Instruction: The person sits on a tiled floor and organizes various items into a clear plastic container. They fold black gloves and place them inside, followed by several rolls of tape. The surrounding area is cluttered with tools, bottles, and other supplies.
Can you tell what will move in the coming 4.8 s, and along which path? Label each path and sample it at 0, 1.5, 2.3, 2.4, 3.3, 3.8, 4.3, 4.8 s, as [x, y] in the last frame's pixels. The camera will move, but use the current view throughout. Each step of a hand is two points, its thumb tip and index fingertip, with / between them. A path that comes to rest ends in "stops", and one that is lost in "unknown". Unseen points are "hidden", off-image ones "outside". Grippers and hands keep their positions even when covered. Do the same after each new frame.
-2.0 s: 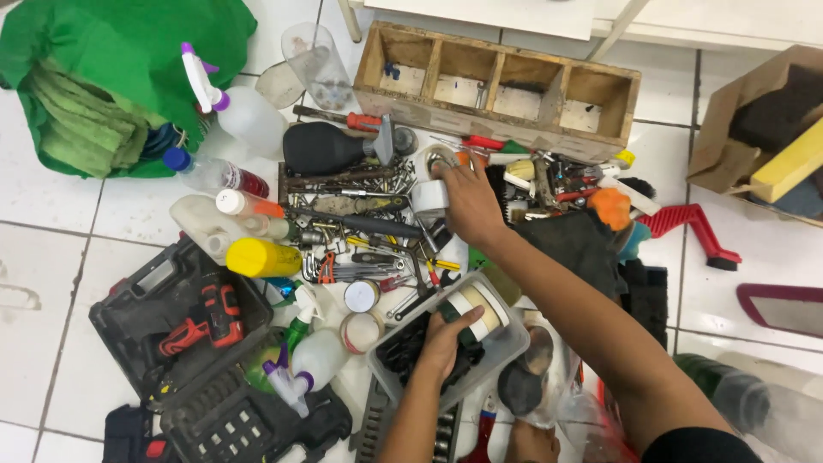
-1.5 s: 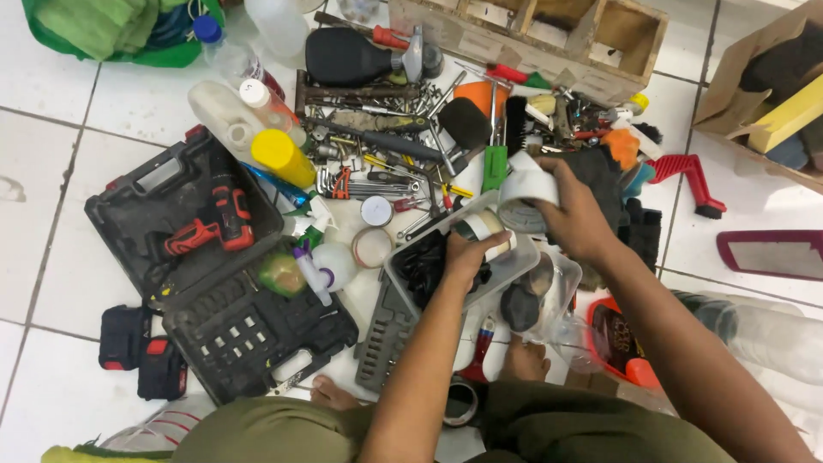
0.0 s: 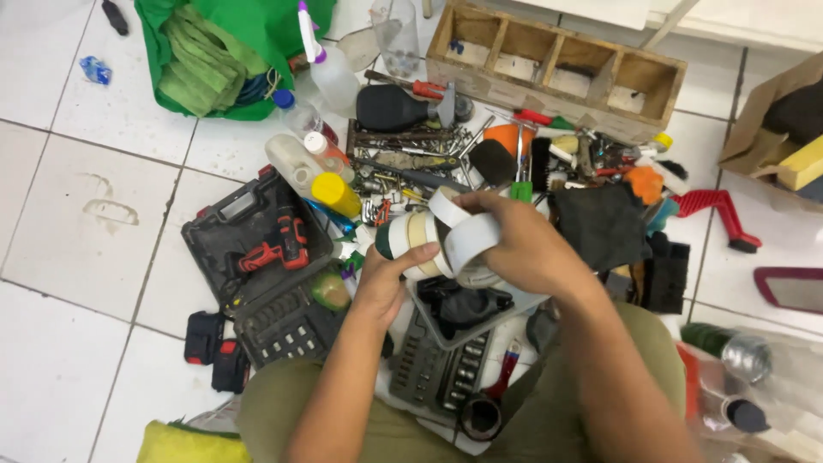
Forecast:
wide white tape roll: [472, 247] [439, 295] [484, 255] [480, 236] [570, 224] [597, 208] [590, 186] [590, 186]
narrow white tape roll: [447, 208] [410, 223] [441, 229] [443, 224] [542, 226] [568, 211] [563, 184] [563, 184]
cream masking tape roll: [419, 243] [377, 227] [443, 194] [437, 194] [518, 194] [550, 194] stops
thin white tape roll: [435, 244] hidden hidden hidden hidden [555, 194] stops
dark green tape roll: [385, 240] [351, 248] [402, 225] [402, 225] [526, 213] [516, 196] [507, 196] [507, 196]
white masking tape roll: [401, 242] [361, 240] [415, 212] [413, 213] [506, 207] [539, 205] [523, 194] [523, 194]
clear plastic container: [476, 298] [476, 298] [476, 298] [476, 298] [476, 298] [476, 298] [487, 277] [471, 286]
left hand: [441, 249]/[424, 221] [404, 227]/[389, 207] [441, 238]/[429, 201] [443, 227]/[426, 200] [549, 193]/[534, 203] [528, 200]/[527, 205] [474, 307]/[475, 275] [465, 326]/[463, 272]
right hand: [486, 258]/[456, 206] [448, 291]/[402, 234] [493, 241]/[458, 210] [480, 217]/[465, 192] [567, 214]/[581, 215] [621, 189]/[609, 176] [538, 208]/[539, 197] [489, 251]/[467, 231]

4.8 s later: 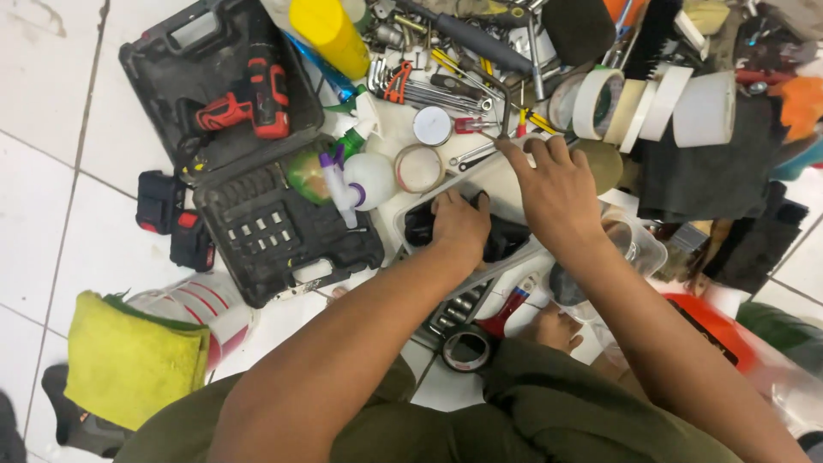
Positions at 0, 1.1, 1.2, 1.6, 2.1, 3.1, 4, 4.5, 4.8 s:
wide white tape roll: [703, 109] [703, 109] [703, 109] [699, 111] [770, 153] [578, 182] [577, 183] [582, 180] [579, 177]
narrow white tape roll: [664, 103] [664, 103] [664, 103] [656, 102] [715, 67] [546, 185] [550, 185] [556, 182] [552, 179]
cream masking tape roll: [624, 112] [624, 112] [624, 112] [624, 112] [624, 112] [624, 112] [666, 115] [649, 150] [547, 175]
thin white tape roll: [639, 116] [639, 116] [639, 116] [639, 116] [639, 116] [639, 116] [702, 122] [705, 152] [586, 170]
black rubber gloves: [469, 231] [490, 111] [495, 112] [483, 106] stops
clear plastic container: [489, 216] [511, 222] [517, 221] [525, 208] stops
left hand: [469, 263]/[483, 196] [513, 131]/[496, 71] [523, 131]/[516, 47] [686, 109]/[652, 95] [770, 85]/[748, 82] [568, 185]/[562, 172] [585, 182]/[573, 178] [590, 181]/[574, 180] [526, 203]/[529, 188]
right hand: [529, 180]/[507, 144] [577, 224]/[555, 191] [608, 191]/[597, 169] [679, 135]/[701, 131] outside/[800, 194] [581, 195]/[616, 174] [653, 127]/[719, 113] [635, 174]/[683, 170] [548, 193]/[578, 182]

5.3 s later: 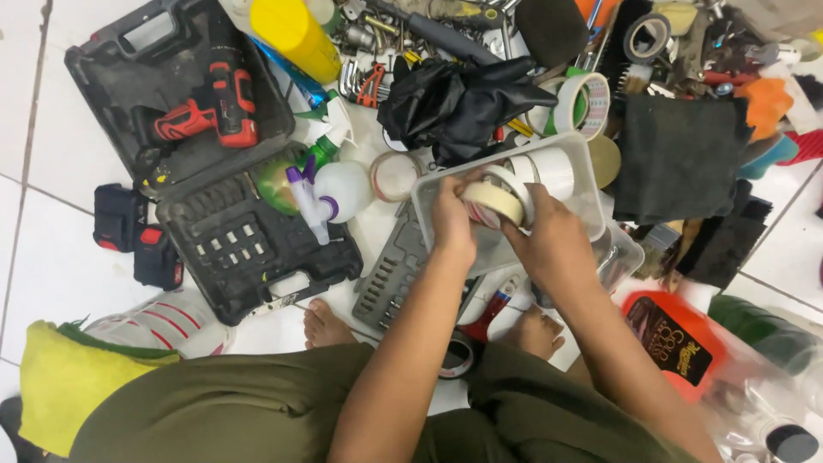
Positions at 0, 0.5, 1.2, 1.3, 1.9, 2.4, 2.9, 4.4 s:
narrow white tape roll: [523, 174] [523, 174] [533, 180] [532, 183] hidden hidden hidden [534, 189]
cream masking tape roll: [492, 203] [497, 179] [493, 190] [494, 190] hidden hidden hidden [502, 165]
dark green tape roll: [556, 107] [556, 107] [560, 104] [578, 108] [459, 192] [446, 217] [477, 191] [488, 170]
white masking tape roll: [583, 107] [583, 107] [582, 110] [593, 110] [490, 196] [498, 201] [528, 187] [472, 179]
left hand: [468, 182]/[481, 179] [519, 178]/[485, 166] [536, 170]/[493, 162] [535, 174]/[495, 165] [445, 192]/[452, 184] [438, 230]/[445, 223] [484, 199]/[485, 193] [476, 176]/[460, 165]
right hand: [507, 222]/[529, 194] [537, 200]/[547, 163] [598, 114]/[616, 91] [610, 114]/[634, 92] [507, 190]/[513, 179] [520, 180]/[529, 172] [549, 172]/[567, 158] [480, 210]/[481, 177]

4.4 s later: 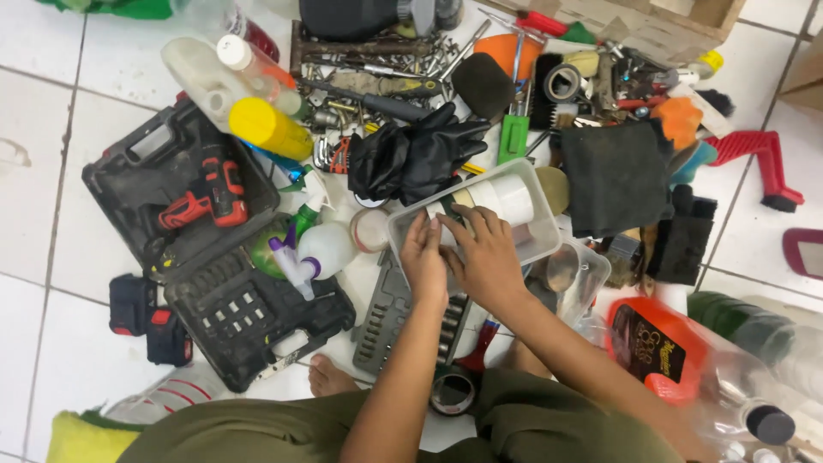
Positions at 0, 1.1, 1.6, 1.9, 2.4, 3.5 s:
wide white tape roll: [512, 199] [504, 225] [497, 224] [507, 227] stops
cream masking tape roll: [464, 203] [465, 226] stops
dark green tape roll: [451, 210] [453, 227] stops
clear plastic container: [473, 228] [475, 242] [468, 240] [466, 244] [467, 246] [477, 241]
left hand: [437, 217]/[425, 210] [474, 235]/[427, 208] [477, 301]/[461, 250] [469, 302]/[455, 257] [437, 317]/[420, 266] [504, 270]/[497, 225]
right hand: [446, 246]/[441, 217] [524, 192]/[522, 186] [532, 232]/[524, 221] [459, 219]/[439, 152] [455, 163]/[433, 94] [575, 180]/[581, 110]

